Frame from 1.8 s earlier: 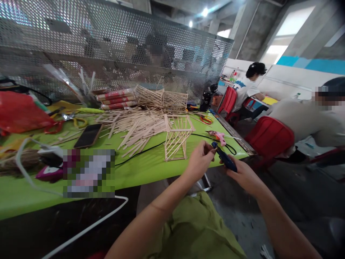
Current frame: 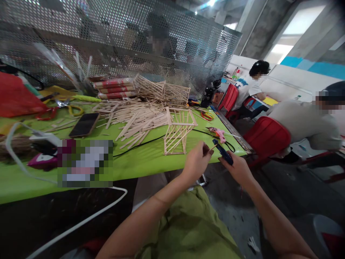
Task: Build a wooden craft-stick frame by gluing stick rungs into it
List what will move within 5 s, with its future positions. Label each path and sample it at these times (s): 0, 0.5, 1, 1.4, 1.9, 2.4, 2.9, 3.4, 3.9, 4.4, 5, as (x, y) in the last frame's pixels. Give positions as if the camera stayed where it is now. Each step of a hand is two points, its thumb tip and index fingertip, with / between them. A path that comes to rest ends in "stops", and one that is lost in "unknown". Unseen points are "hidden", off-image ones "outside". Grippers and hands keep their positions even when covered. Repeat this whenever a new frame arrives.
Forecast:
thin round wooden stick: (208, 152) (198, 156) (197, 157) (196, 158) (197, 158) (200, 158) (205, 154) stops
right hand: (220, 157)/(223, 158) (218, 161)/(219, 161) (218, 165)/(218, 165) (219, 167)/(218, 166) (218, 164)/(218, 162) (219, 165)/(218, 163) (219, 165)/(219, 164) (219, 165)/(220, 164) (219, 164)/(220, 164) (215, 161)/(221, 164) (216, 160)/(221, 163)

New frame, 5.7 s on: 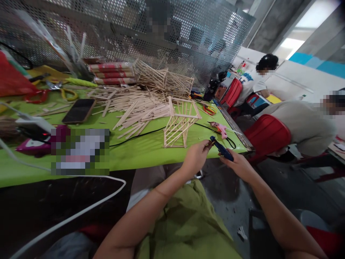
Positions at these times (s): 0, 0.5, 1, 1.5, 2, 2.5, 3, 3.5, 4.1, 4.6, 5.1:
right hand: (220, 157)/(220, 156) (220, 159)/(219, 159) (218, 159)/(217, 159) (218, 161)/(216, 161) (216, 160)/(215, 160) (214, 161)/(215, 159) (215, 161)/(214, 159) (217, 161)/(216, 158) stops

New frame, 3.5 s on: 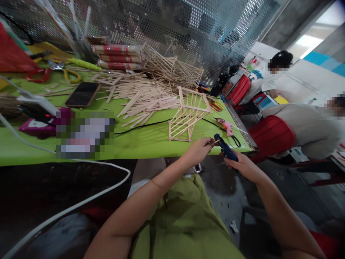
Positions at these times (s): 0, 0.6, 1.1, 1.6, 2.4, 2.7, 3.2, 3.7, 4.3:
blue pipe cutter: (226, 149) (226, 149) (225, 149) (225, 149) (224, 148) (223, 148) (233, 139) (266, 135) (277, 132)
left hand: (215, 143)/(218, 147) (214, 143)/(219, 148) (214, 144)/(219, 147) (214, 144)/(219, 148) (213, 143)/(217, 149) (213, 143)/(215, 148) (211, 139)/(214, 145) (230, 151)/(227, 149) (231, 147)/(226, 149)
right hand: (222, 158)/(220, 155) (223, 158)/(221, 156) (223, 158)/(221, 155) (222, 158)/(222, 156) (220, 155)/(225, 158) (219, 154)/(225, 157) (225, 148)/(223, 145) (264, 137)/(230, 129) (286, 139)/(238, 128)

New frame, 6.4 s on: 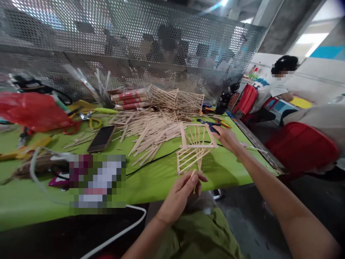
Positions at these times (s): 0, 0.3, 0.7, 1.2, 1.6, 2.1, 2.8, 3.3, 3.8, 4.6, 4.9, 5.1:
blue pipe cutter: (211, 126) (198, 128) stops
thin round wooden stick: (193, 176) (173, 164) (161, 170) (166, 167) (192, 163) (194, 166) (204, 151) stops
left hand: (198, 173)/(206, 181) (182, 167)/(183, 168) (180, 172)/(183, 166) (182, 161)/(179, 157) (196, 165)/(196, 159) (201, 167)/(200, 164) (187, 162)/(188, 163) (182, 164)/(186, 160) (183, 162)/(187, 161) stops
right hand: (213, 132)/(211, 127) (205, 133)/(203, 129) (206, 157)/(203, 155) (205, 155)/(204, 154) (201, 158)/(199, 158) (199, 160)/(202, 159) (207, 151)/(206, 149) (203, 148)/(202, 148) (199, 147)/(196, 148) (199, 146)/(197, 145) stops

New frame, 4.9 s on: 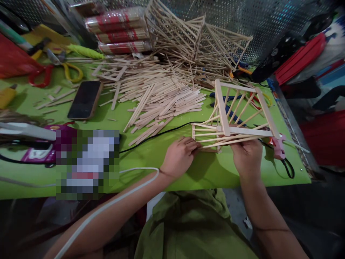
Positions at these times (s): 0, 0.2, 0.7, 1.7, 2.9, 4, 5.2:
blue pipe cutter: (227, 106) (227, 106) (227, 106) (227, 106) hidden (299, 153) (286, 160)
thin round wooden stick: (227, 142) (227, 142) (224, 144) (229, 143) (242, 158) (262, 159) (254, 156)
left hand: (197, 147)/(202, 150) (197, 147)/(202, 149) (196, 147)/(202, 149) (197, 147)/(202, 150) (219, 164)/(223, 168) (249, 167)/(250, 170) (234, 163)/(234, 165)
right hand: (226, 134)/(223, 132) (225, 136)/(223, 131) (225, 137)/(219, 138) (225, 136)/(223, 138) unknown

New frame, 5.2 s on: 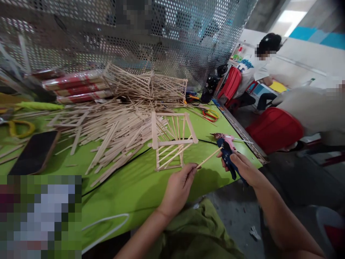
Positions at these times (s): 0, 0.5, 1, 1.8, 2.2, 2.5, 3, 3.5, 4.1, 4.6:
blue pipe cutter: (227, 153) (222, 155) (221, 155) (218, 152) (215, 151) (214, 150) (214, 150) (215, 150) (214, 150) (216, 153)
thin round wooden stick: (209, 158) (206, 157) (205, 157) (202, 158) (201, 159) stops
left hand: (195, 169)/(199, 171) (191, 170)/(194, 170) (190, 171)/(192, 169) (189, 172)/(190, 170) (189, 171)/(190, 170) (188, 171)/(190, 170) (187, 171)/(190, 170) (188, 170)/(190, 169) (187, 170)/(190, 169) (187, 169)/(191, 174)
right hand: (230, 153)/(219, 157) (224, 154)/(217, 161) (222, 155)/(218, 161) (217, 155)/(218, 162) (215, 154)/(217, 160) (213, 154)/(217, 160) (213, 154)/(216, 160) (214, 153)/(215, 156) (213, 152)/(215, 157) (216, 152)/(215, 159)

